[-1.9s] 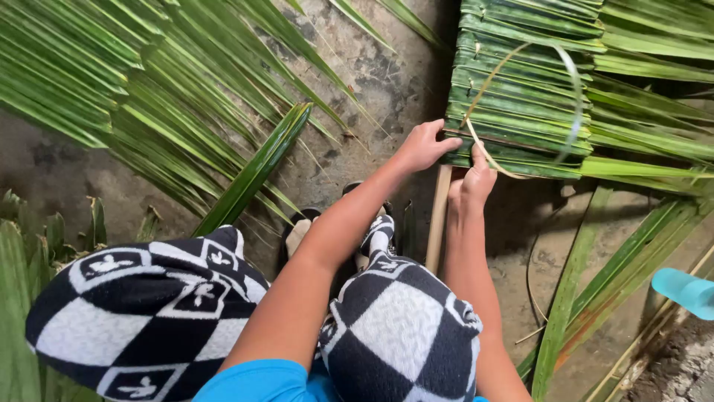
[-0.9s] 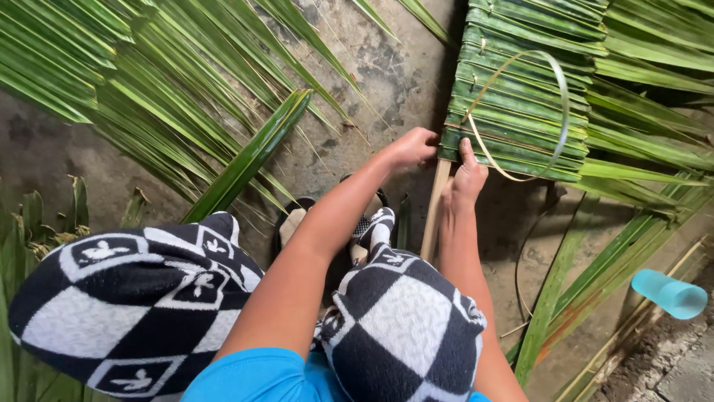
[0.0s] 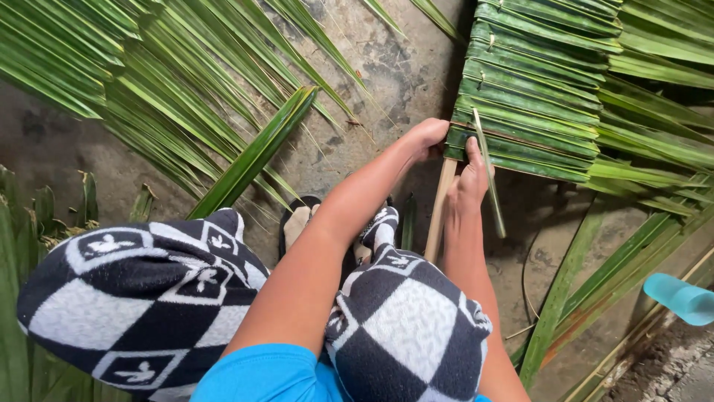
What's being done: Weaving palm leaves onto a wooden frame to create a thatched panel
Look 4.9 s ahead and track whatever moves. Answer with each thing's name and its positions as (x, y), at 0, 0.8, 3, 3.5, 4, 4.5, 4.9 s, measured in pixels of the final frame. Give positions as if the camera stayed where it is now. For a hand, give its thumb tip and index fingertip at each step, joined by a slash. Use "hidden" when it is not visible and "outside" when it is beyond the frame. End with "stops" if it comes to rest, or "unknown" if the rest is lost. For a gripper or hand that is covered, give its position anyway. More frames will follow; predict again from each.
thatched palm panel on wooden stick: (535, 89) (536, 90) (567, 66) (568, 65) (569, 72) (566, 81) (579, 75)
thin pale binding strip: (491, 181) (492, 173) (526, 170) (564, 15) (530, 29) (557, 51) (600, 45)
left hand: (448, 134)/(453, 139) (455, 136)/(459, 143) outside (522, 51)/(539, 34) (513, 64)/(507, 59) (518, 154)/(503, 165) (481, 195)/(510, 137)
right hand: (473, 136)/(476, 141) (474, 137)/(474, 140) (481, 153)/(476, 152) (485, 148)/(477, 149) (488, 147)/(483, 144) (484, 141)/(479, 147) (491, 144)/(488, 149)

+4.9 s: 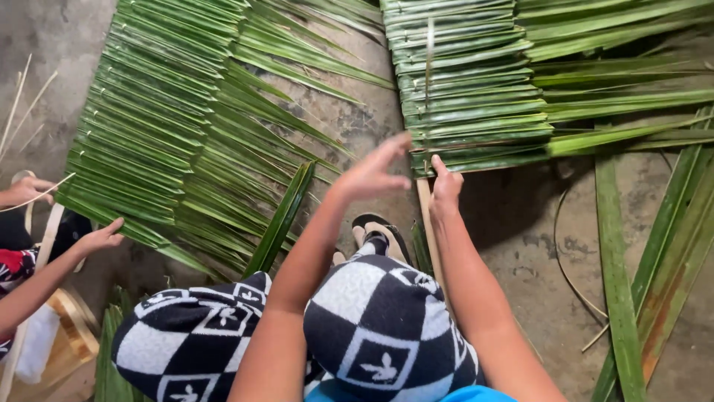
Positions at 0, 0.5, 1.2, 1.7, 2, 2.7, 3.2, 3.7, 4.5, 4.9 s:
thatched palm panel on wooden stick: (469, 84) (463, 87) (471, 83) (465, 85) (466, 79) (469, 69) (467, 68) (472, 70) (456, 46) (449, 50)
thin pale binding strip: (430, 61) (435, 59) (388, 103) (385, 117) (364, 83) (382, 91) (369, 91) (370, 77) (346, 69) (345, 70)
left hand: (410, 184)/(414, 138) (425, 131)/(417, 129) (424, 157)/(433, 164) (413, 150)/(427, 156) (412, 148)/(427, 161) (408, 129)/(414, 149) (402, 128)/(417, 146) (398, 132)/(405, 150) (391, 115)/(403, 133) (385, 123)/(393, 141)
right hand: (430, 153)/(436, 159) (437, 148)/(437, 150) (432, 147)/(428, 164) (432, 148)/(422, 168) (419, 150)/(411, 166) (417, 126)/(409, 140) (417, 122)/(409, 135) (418, 121)/(411, 132) (416, 101)/(410, 109) (405, 102)/(402, 110)

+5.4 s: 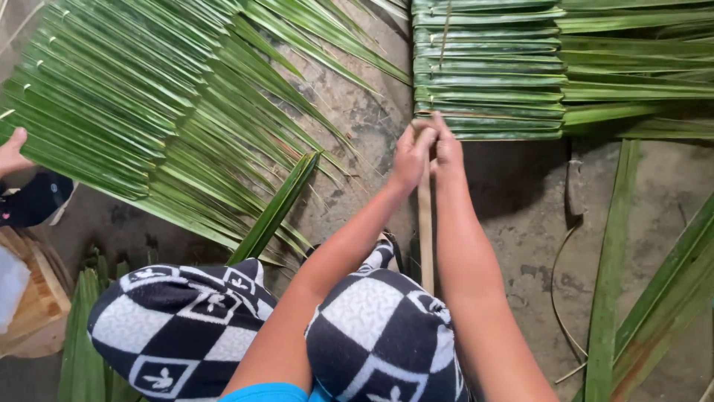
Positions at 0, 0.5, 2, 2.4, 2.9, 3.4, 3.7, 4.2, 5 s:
thatched palm panel on wooden stick: (493, 67) (499, 63) (493, 96) stops
thin pale binding strip: (444, 39) (456, 78) stops
long green palm leaf: (276, 209) (312, 178) (332, 269) (403, 216) (367, 170) (394, 161) (387, 161) (385, 159) (380, 158)
left hand: (435, 136)/(435, 128) (315, 195)/(300, 183) (350, 206)/(357, 197) (436, 209)/(433, 194) (444, 154)/(432, 150) (441, 157)/(426, 156) (437, 165)/(428, 158) (433, 164)/(428, 158) (429, 163)/(424, 157)
right hand: (441, 107)/(436, 114) (492, 116)/(480, 131) (378, 219)/(382, 199) (510, 170)/(517, 184) (507, 154)/(509, 164) (510, 154)/(511, 162) (503, 153)/(503, 161) (506, 153)/(506, 161) (436, 166)/(441, 162)

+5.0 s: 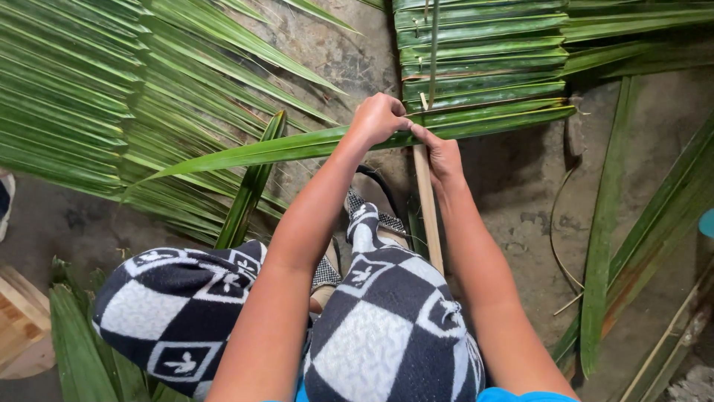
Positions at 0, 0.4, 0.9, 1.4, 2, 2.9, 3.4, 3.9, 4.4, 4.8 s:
thatched palm panel on wooden stick: (485, 50) (485, 50) (485, 50) (485, 50) (485, 50) (485, 50) (485, 50) (485, 50) (451, 77) (450, 78)
long green palm leaf: (351, 138) (355, 139) (347, 141) (345, 147) (365, 136) (496, 127) (490, 167) (482, 179) (479, 121) (482, 123)
left hand: (408, 128)/(401, 121) (420, 164)/(410, 133) (419, 164)/(388, 133) (414, 146)/(394, 132) (416, 127)/(408, 128) (403, 145)/(400, 146) (389, 155)/(390, 162) (373, 144)/(381, 151) (382, 136)/(386, 147) (380, 134)/(384, 145)
right hand: (416, 132)/(421, 126) (412, 132)/(415, 131) (410, 128)/(410, 134) (413, 129)/(414, 137) (482, 125)/(465, 124) (432, 121)/(432, 126) (421, 147)/(425, 148) (416, 143)/(417, 150) (424, 119)/(425, 126) (423, 117)/(424, 125)

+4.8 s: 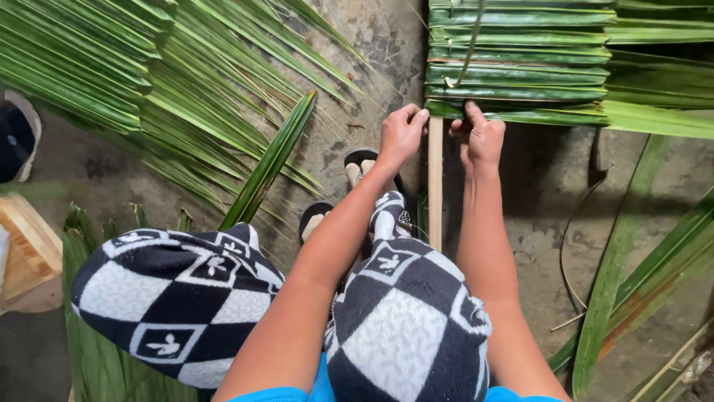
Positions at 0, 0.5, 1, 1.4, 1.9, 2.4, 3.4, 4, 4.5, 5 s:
thatched palm panel on wooden stick: (521, 58) (521, 55) (525, 57) (527, 61) (536, 56) (528, 59) (520, 65) (524, 61) (524, 64) (516, 66)
long green palm leaf: (533, 114) (536, 109) (534, 103) (533, 111) (545, 103) (538, 111) (536, 120) (536, 114) (541, 118) (540, 118)
left hand: (425, 114)/(426, 126) (450, 87)/(436, 82) (444, 88)/(442, 92) (436, 110)/(433, 114) (448, 96)/(438, 94) (453, 98)/(445, 101) (427, 115)/(428, 117) (430, 106)/(428, 105) (445, 105)/(438, 108) (451, 103)/(440, 110)
right hand: (470, 102)/(469, 111) (477, 102)/(471, 112) (483, 94)/(479, 107) (484, 100)/(480, 113) (491, 95)/(486, 107) (488, 103)/(484, 113) (468, 114)/(471, 122) (474, 109)/(477, 107) (475, 114)/(477, 116) (501, 109)/(502, 115)

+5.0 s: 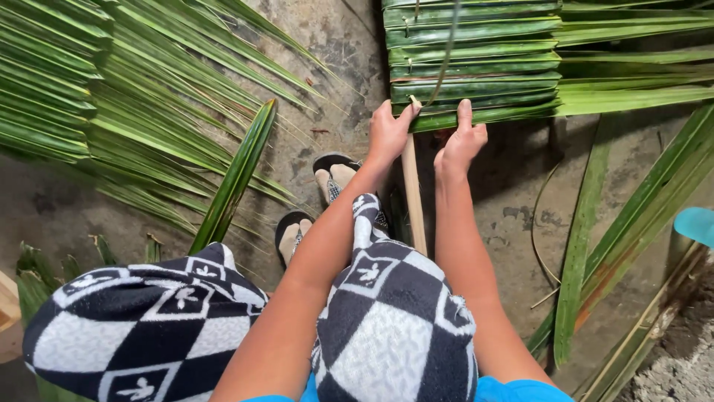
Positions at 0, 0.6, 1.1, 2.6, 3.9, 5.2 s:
thatched palm panel on wooden stick: (477, 61) (476, 63) (478, 63) (484, 58) (489, 52) (526, 36)
thin pale binding strip: (451, 45) (451, 45) (451, 45) (441, 34) (595, 71) (504, 96)
long green palm leaf: (504, 113) (501, 118) (505, 119) (503, 116) (511, 119) (546, 115)
left hand: (416, 104)/(406, 112) (417, 108)/(410, 115) (414, 107)/(409, 114) (410, 74)/(405, 73) (430, 102)/(429, 96) (272, 176)/(268, 173)
right hand: (467, 105)/(468, 111) (453, 114)/(445, 124) (450, 115)/(442, 124) (433, 108)/(428, 107) (437, 95)/(435, 109) (479, 179)/(480, 174)

